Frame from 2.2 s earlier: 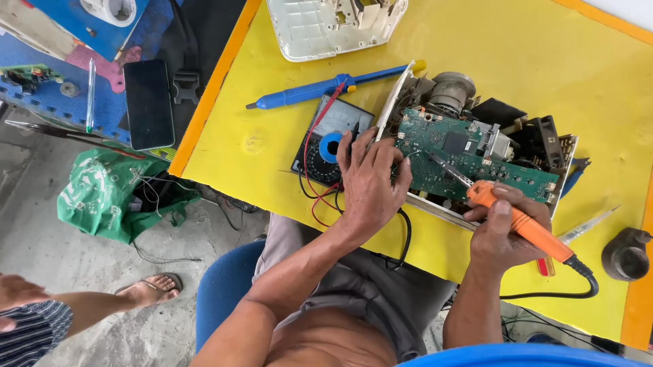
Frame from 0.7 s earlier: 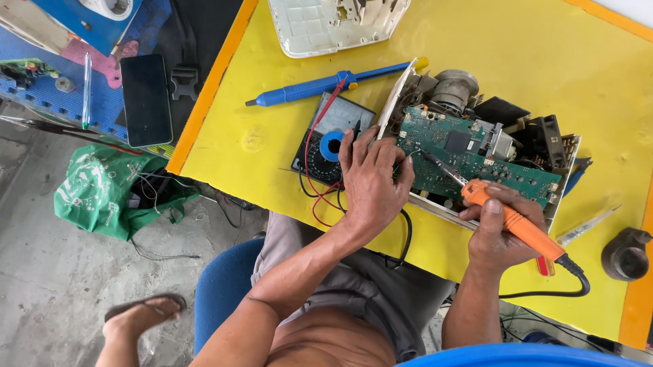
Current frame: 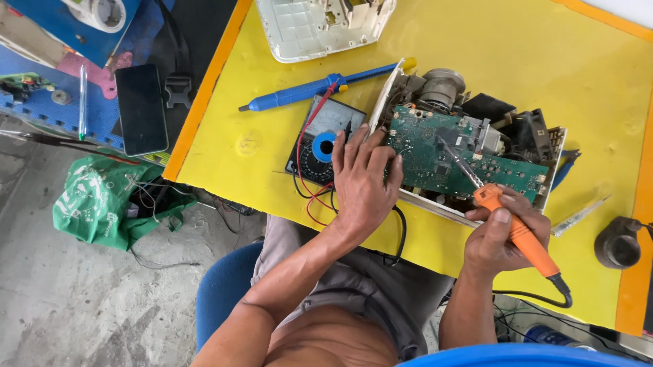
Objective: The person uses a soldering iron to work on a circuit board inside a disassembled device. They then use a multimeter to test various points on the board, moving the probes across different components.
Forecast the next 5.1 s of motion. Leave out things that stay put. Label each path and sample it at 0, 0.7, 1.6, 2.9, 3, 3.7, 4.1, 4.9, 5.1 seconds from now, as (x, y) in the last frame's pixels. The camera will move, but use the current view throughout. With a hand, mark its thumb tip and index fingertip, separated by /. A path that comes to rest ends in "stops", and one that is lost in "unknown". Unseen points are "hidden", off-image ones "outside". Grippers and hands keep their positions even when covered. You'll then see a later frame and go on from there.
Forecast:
orange soldering iron: (508, 220) (520, 238) (510, 234) (510, 232) (510, 232) (539, 241) (555, 236) (485, 199) (483, 193)
short piece of solder wire: (421, 157) (442, 163) (440, 161) (439, 161) (439, 161) (438, 160) hidden hidden hidden
left hand: (399, 157)/(391, 158) (436, 164)/(428, 165) (436, 160)/(430, 163) (435, 161)/(427, 165) (435, 161)/(427, 164) (434, 164)/(427, 162) (408, 132)/(401, 130) (444, 196)/(448, 190) (439, 191)/(441, 184)
right hand: (503, 212)/(513, 210) (514, 223)/(517, 224) (501, 221)/(506, 218) (500, 220)/(506, 219) (501, 220)/(506, 218) (540, 234)/(540, 231) (551, 238)/(567, 228) (461, 197)/(473, 190) (463, 190)/(473, 183)

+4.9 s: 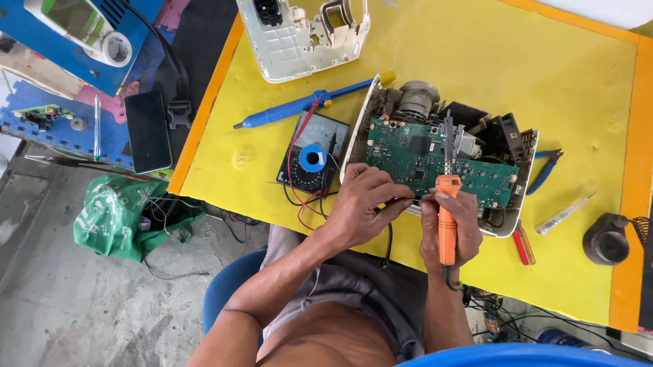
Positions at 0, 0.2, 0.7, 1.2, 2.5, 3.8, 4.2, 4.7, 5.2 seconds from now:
orange soldering iron: (448, 202) (447, 196) (460, 207) (455, 211) (477, 220) (535, 203) (525, 207) (529, 205) (520, 203)
green circuit board: (436, 163) (436, 163) (436, 163) (436, 163) (436, 163) (443, 164) (431, 152) (431, 149) (428, 145)
short piece of solder wire: hidden hidden (361, 156) (366, 156) (376, 158) (394, 157) (387, 138) (387, 141) (393, 147)
left hand: (410, 200)/(413, 194) (405, 196)/(406, 190) (352, 161)/(348, 161) (358, 161)/(355, 168) (366, 166)/(363, 169) (383, 162)/(378, 167) (379, 142)/(374, 147) (379, 148)/(377, 144) (377, 142)/(375, 142)
right hand: (427, 200)/(437, 194) (429, 194)/(438, 187) (452, 212)/(464, 200) (446, 212)/(459, 203) (470, 216)/(479, 211) (508, 203)/(529, 191) (496, 205)/(518, 195) (494, 203)/(522, 193) (487, 204)/(514, 193)

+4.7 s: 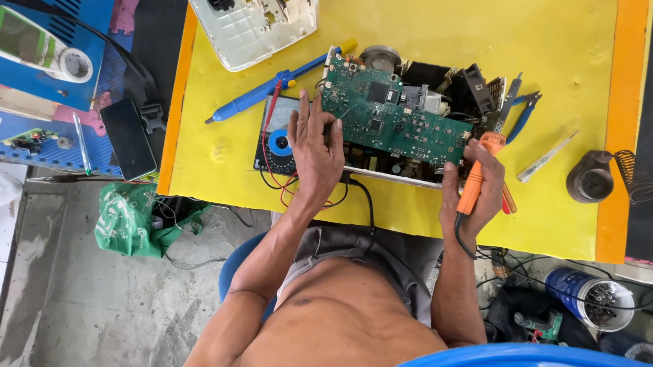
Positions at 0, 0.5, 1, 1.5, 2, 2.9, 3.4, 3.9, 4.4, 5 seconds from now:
orange soldering iron: (485, 159) (476, 158) (464, 157) (470, 170) (431, 187) (423, 186) (443, 188) (470, 191) (482, 191) (555, 205)
short piece of solder wire: (345, 114) (351, 120) (357, 126) (363, 133) (355, 134) (354, 135) (360, 136) (365, 138) (375, 143) (375, 144)
left hand: (338, 123)/(336, 119) (334, 117)/(333, 118) (362, 137)/(357, 140) (359, 140)/(356, 144) (350, 148)/(347, 155) (349, 146)/(347, 155) (355, 145)/(352, 150) (357, 146)/(354, 151) (364, 148)/(361, 152) (367, 149)/(364, 150)
right hand: (453, 162)/(476, 148) (447, 163)/(470, 149) (441, 163)/(459, 148) (456, 187)/(469, 172) (435, 188)/(436, 180) (426, 187)/(428, 180) (447, 190)/(446, 181) (479, 193)/(475, 184) (489, 195)/(486, 185) (566, 208)/(563, 203)

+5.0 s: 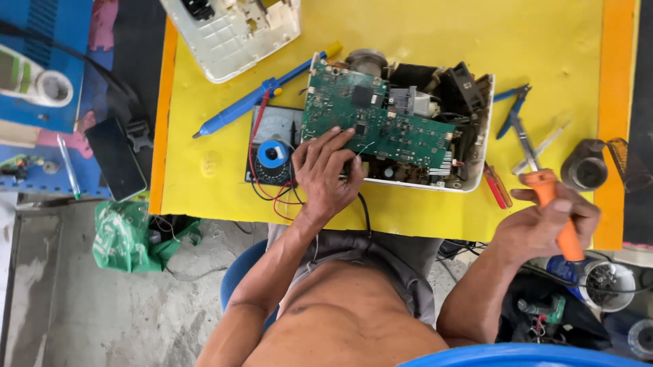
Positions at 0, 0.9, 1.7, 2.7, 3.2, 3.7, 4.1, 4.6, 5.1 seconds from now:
orange soldering iron: (551, 202) hidden (575, 136) stops
green circuit board: (375, 118) (375, 117) (381, 118) (391, 131) stops
short piece of solder wire: (365, 148) (366, 146) (329, 121) (340, 120) stops
soldering iron stand with coil: (587, 165) (587, 165) (587, 165) (587, 165) (586, 160) (531, 101) stops
blue-handled cutters: (513, 105) (513, 105) (513, 105) (513, 105) (513, 105) (504, 71) stops
clear tester screwdriver: (541, 148) (541, 148) (541, 148) (541, 148) (541, 148) (501, 112) (500, 113) (500, 113) hidden
left hand: (358, 154)/(355, 154) (357, 152)/(353, 155) (322, 134)/(324, 136) (331, 135)/(327, 137) (333, 134)/(327, 136) (333, 135)/(328, 136) (333, 135)/(327, 137) (330, 135)/(329, 138) (327, 132)/(325, 136)

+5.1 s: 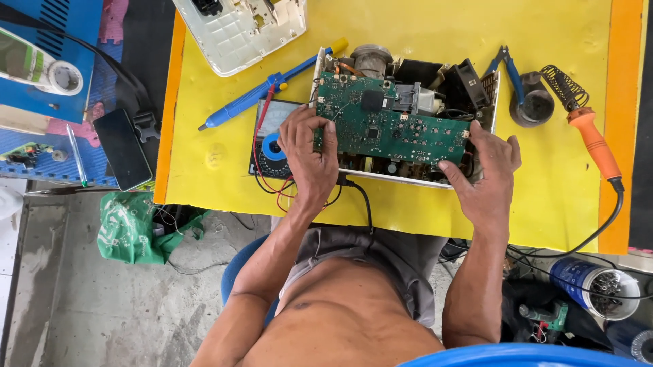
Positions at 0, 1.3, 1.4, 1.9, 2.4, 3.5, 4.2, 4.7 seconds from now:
blue solder spool: (273, 146) (278, 148) (278, 147) (214, 139) (208, 137) stops
red multimeter probe: (266, 104) (266, 104) (266, 104) (266, 104) (265, 98) (324, 195) (313, 140) (317, 136)
black multimeter probe: hidden (295, 131) (295, 131) (295, 131) (300, 129) (348, 164) (360, 147) (356, 141)
left hand: (328, 125)/(327, 129) (291, 153)/(279, 126) (288, 153)/(279, 127) (237, 138)/(199, 114) (267, 121)/(258, 112) (315, 194)/(325, 177) (318, 147)/(314, 132) (318, 146)/(316, 131)
right hand: (440, 162)/(474, 126) (431, 199)/(438, 185) (418, 204)/(425, 190) (293, 189)/(283, 182) (292, 168)/(285, 161) (332, 181)/(328, 167) (345, 150)/(344, 125) (344, 140)/(347, 133)

